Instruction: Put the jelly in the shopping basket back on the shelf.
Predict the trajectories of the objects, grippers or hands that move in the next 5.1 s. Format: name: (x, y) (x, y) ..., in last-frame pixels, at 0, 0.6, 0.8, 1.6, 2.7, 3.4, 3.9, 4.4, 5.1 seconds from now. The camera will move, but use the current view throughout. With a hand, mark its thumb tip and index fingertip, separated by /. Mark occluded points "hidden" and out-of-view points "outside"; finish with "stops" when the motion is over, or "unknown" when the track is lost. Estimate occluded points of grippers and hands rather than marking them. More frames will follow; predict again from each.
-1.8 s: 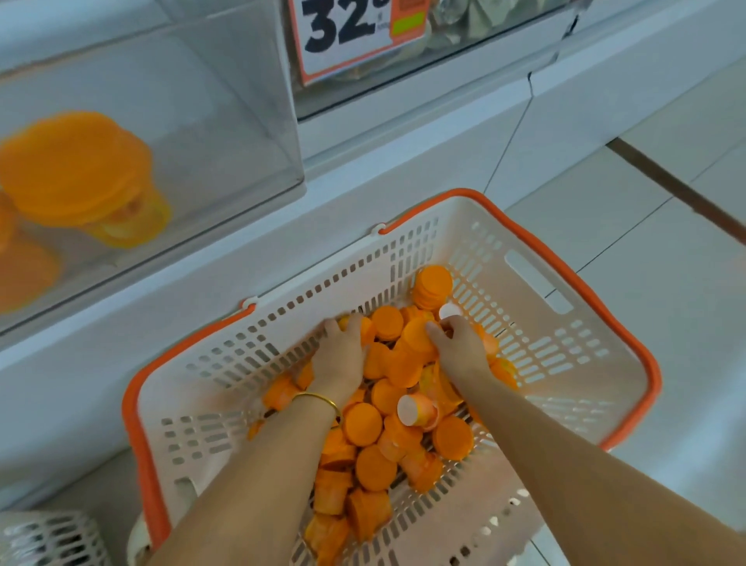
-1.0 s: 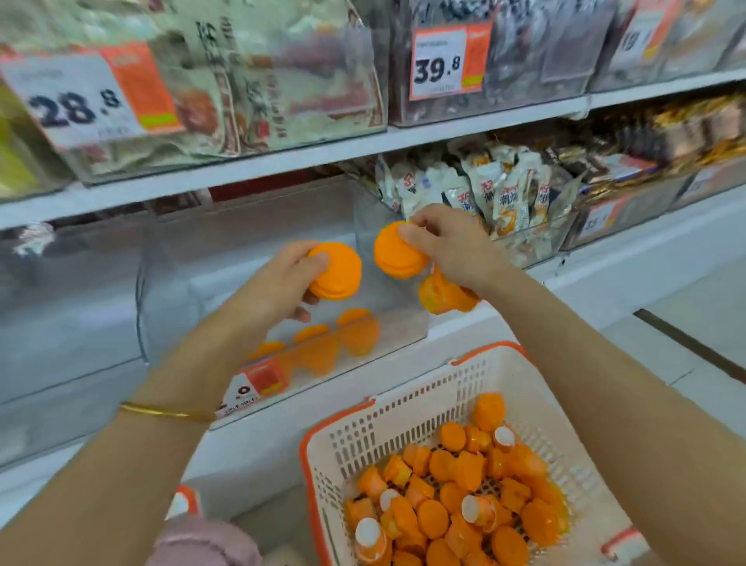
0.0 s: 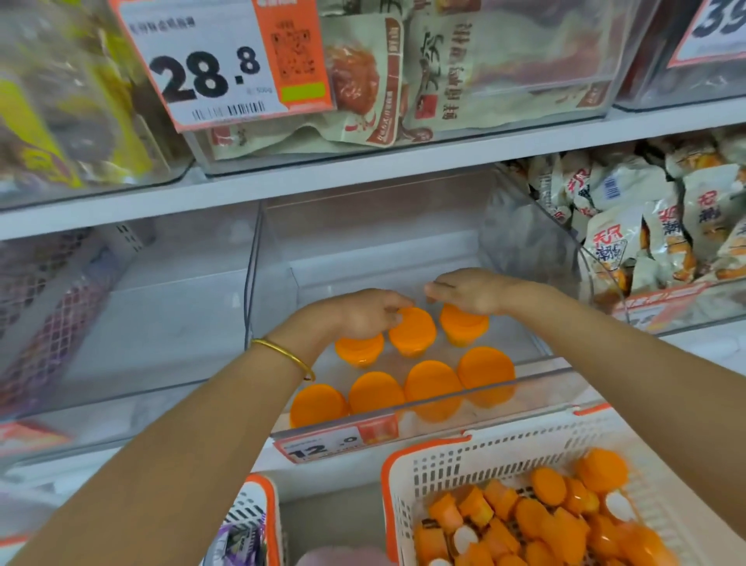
orange jelly cup: (360, 348) (316, 369) hidden hidden (313, 359) stops
orange jelly cup: (411, 330) (366, 354) stops
orange jelly cup: (464, 322) (415, 341) stops
orange jelly cup: hidden hidden hidden hidden (586, 340) (461, 328) stops
orange jelly cup: hidden hidden hidden hidden (633, 448) (517, 325) (532, 359) stops
orange jelly cup: hidden hidden hidden hidden (736, 539) (557, 318) (507, 314) (507, 318) (502, 319)
left hand: (399, 313)/(408, 300) (377, 329)/(364, 339) (399, 333)/(380, 308) outside/(475, 536) (610, 347)/(577, 273) (469, 313)/(461, 289) (449, 283)/(447, 265) (513, 325)/(503, 301) (498, 307)/(492, 293)
right hand: (421, 282)/(427, 295) (395, 295)/(394, 308) (420, 283)/(412, 280) (523, 521)/(535, 489) (654, 484)/(655, 457) (510, 335)/(505, 296) (460, 287)/(481, 277) (524, 298)/(514, 305) (561, 296)/(529, 286)

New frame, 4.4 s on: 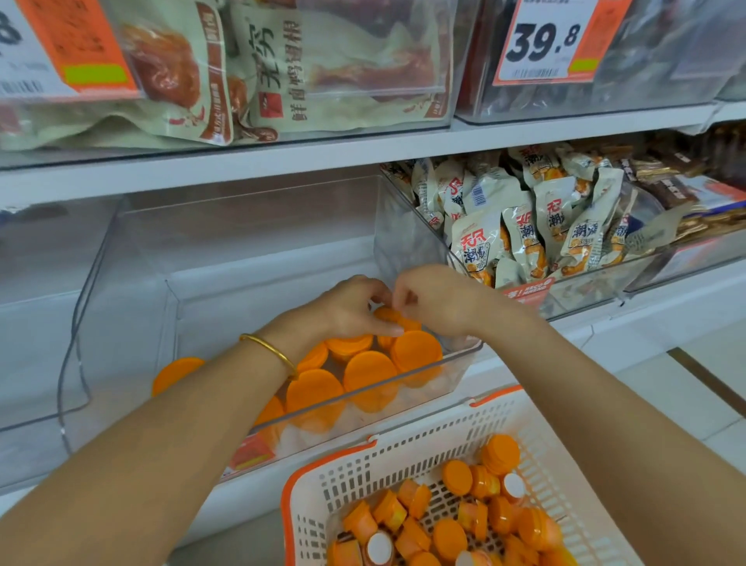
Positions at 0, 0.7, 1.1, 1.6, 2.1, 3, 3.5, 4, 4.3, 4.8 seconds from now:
orange jelly cup: hidden hidden hidden hidden hidden (470, 509) (217, 317) (207, 326) (193, 339) (193, 339)
orange jelly cup: hidden hidden hidden hidden hidden (496, 500) (313, 295) (270, 312) (259, 316) (245, 326)
orange jelly cup: hidden hidden hidden hidden hidden (531, 538) (365, 325) (311, 307) (307, 311) (313, 315)
left hand: (400, 328)/(393, 305) (387, 311)/(385, 297) unknown
right hand: (403, 301)/(397, 308) (433, 297)/(407, 289) (454, 279)/(432, 266) (568, 453)/(557, 436) (496, 520)/(520, 498) (505, 490)/(507, 489) (319, 276)/(328, 282) (269, 293)/(294, 300) (285, 281)/(294, 286) (288, 294)/(302, 294)

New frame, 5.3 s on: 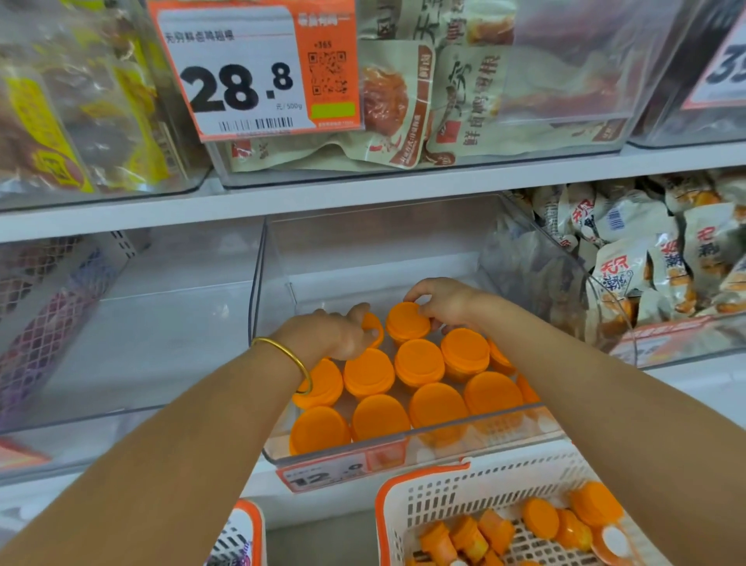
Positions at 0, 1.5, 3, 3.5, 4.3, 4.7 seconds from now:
orange jelly cup: hidden hidden (433, 285) (445, 316) stops
orange jelly cup: hidden hidden (497, 289) (467, 280) (392, 268) (351, 294)
orange jelly cup: hidden (596, 497) (532, 267) (497, 267) (487, 304) hidden
left hand: (374, 329)/(361, 299) (535, 527)/(550, 497) (448, 310)/(429, 257) (443, 316)/(444, 286) (378, 256)/(374, 258) (333, 291)/(324, 293)
right hand: (422, 306)/(404, 296) (564, 547)/(567, 494) (487, 313)/(505, 277) (460, 302)/(475, 270) (483, 252)/(474, 268) (444, 280)/(453, 300)

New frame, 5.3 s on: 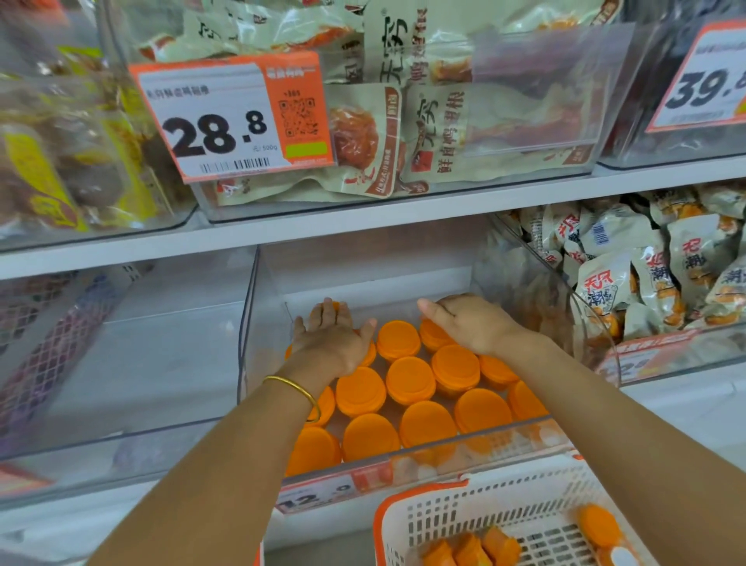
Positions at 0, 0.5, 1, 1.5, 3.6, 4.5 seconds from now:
orange jelly cup: (324, 316) (305, 320) stops
orange jelly cup: hidden hidden hidden hidden outside (355, 295)
orange jelly cup: hidden hidden hidden hidden outside (425, 289)
orange jelly cup: hidden hidden hidden hidden outside (402, 257)
orange jelly cup: hidden hidden hidden hidden outside (394, 284)
left hand: (370, 319)/(340, 299) (368, 307)/(328, 292) outside/(556, 528) outside/(459, 564) (498, 507)/(525, 555) (355, 272)/(348, 291)
right hand: (417, 297)/(433, 326) (438, 294)/(446, 318) (617, 509)/(597, 514) outside outside/(620, 564) (403, 244)/(396, 260)

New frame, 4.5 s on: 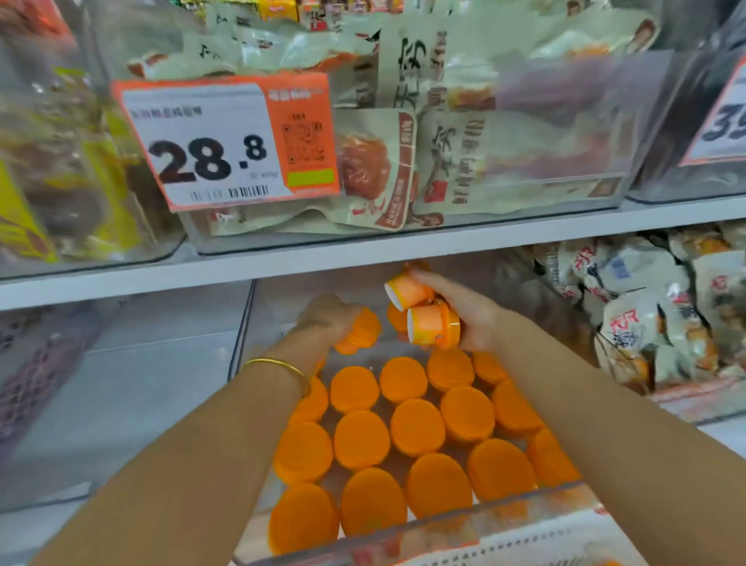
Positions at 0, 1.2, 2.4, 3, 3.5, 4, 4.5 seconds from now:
orange jelly cup: (358, 329) (344, 345) stops
orange jelly cup: (432, 324) (417, 335) hidden (391, 335) stops
orange jelly cup: (408, 289) (483, 324) (431, 330) stops
orange jelly cup: (400, 317) (450, 300) hidden (470, 318) stops
left hand: (358, 303)/(350, 323) (424, 340)/(410, 305) (421, 338)/(413, 305) (407, 346)/(400, 317) (507, 366)/(484, 313) outside outside
right hand: (410, 275)/(402, 292) (438, 306)/(458, 281) (439, 342)/(438, 313) (434, 344)/(429, 322) (642, 366)/(599, 343) outside outside/(629, 564)

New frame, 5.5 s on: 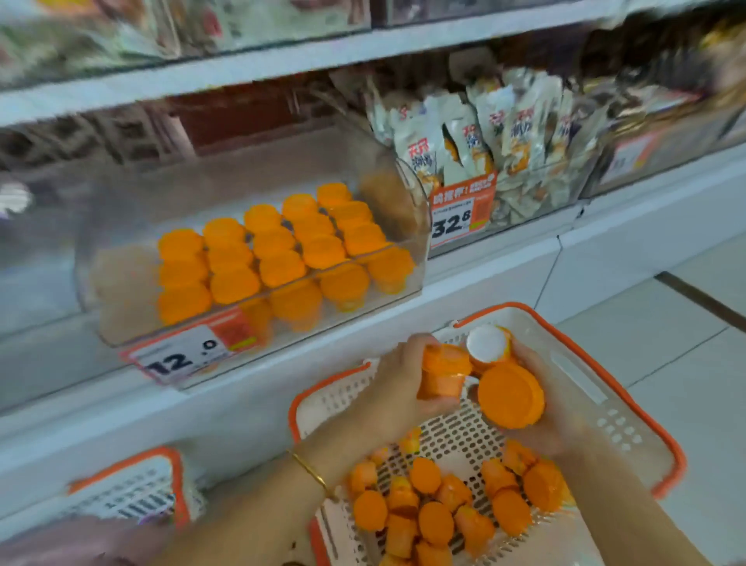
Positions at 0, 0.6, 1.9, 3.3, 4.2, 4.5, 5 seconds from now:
orange jelly cup: (444, 372) (217, 199) (157, 218) (165, 218) (165, 218) hidden hidden
orange jelly cup: (511, 394) (272, 189) (216, 205) (205, 205) (205, 205) hidden hidden
orange jelly cup: (488, 347) (239, 149) (281, 212) (252, 191) (252, 191) hidden hidden
orange jelly cup: hidden hidden (252, 179) (288, 181) (295, 182) hidden hidden
left hand: (458, 401)/(441, 337) (249, 235)/(225, 169) (209, 229)/(208, 181) (263, 211)/(246, 175) (420, 406)/(422, 389) (446, 439)/(448, 417) (502, 488)/(485, 452)
right hand: (514, 343)/(459, 345) (247, 126)/(212, 173) (240, 190)/(259, 155) (306, 196)/(294, 178) (511, 413)/(517, 406) (503, 457)/(511, 417) (498, 456)/(504, 438)

